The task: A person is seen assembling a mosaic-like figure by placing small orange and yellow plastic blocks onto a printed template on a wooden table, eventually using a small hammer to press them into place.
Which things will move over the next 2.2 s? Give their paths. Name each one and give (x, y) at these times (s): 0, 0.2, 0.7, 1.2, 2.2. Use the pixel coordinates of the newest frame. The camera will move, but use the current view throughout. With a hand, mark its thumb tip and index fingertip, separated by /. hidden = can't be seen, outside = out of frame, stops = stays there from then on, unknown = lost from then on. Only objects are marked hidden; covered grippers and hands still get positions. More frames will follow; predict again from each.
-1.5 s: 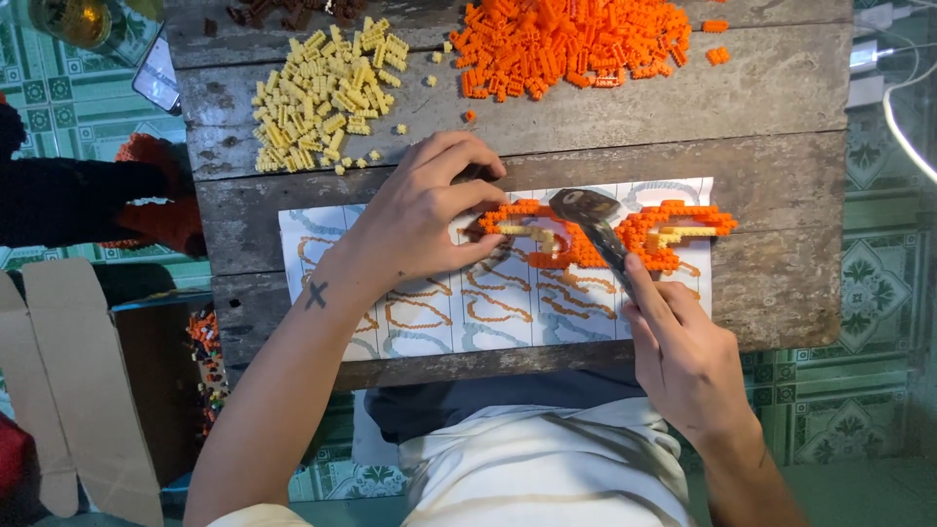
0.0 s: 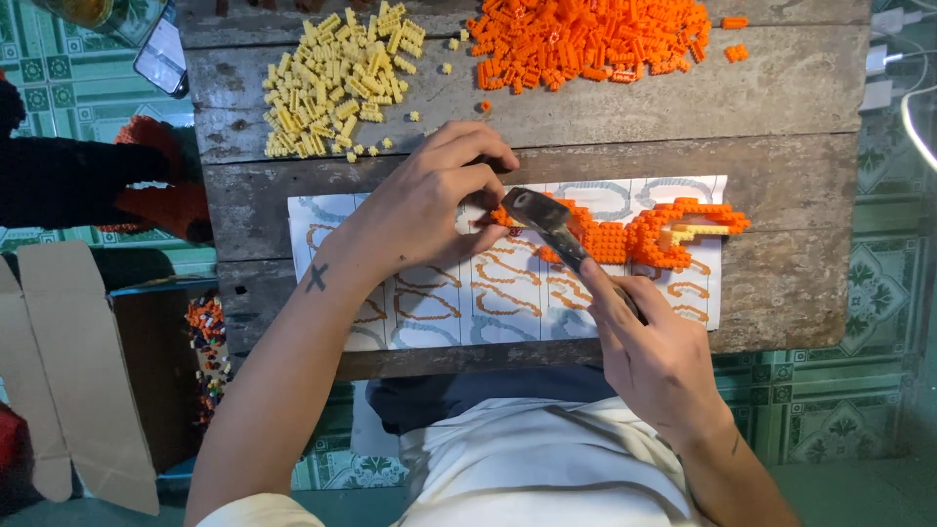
small metal hammer: (565, 246) (557, 252) (569, 258) (546, 249) (584, 260)
right hand: (602, 303)/(590, 268) (597, 304)/(578, 271) (603, 318)/(595, 283) (593, 301)/(568, 268) (619, 322)/(611, 284)

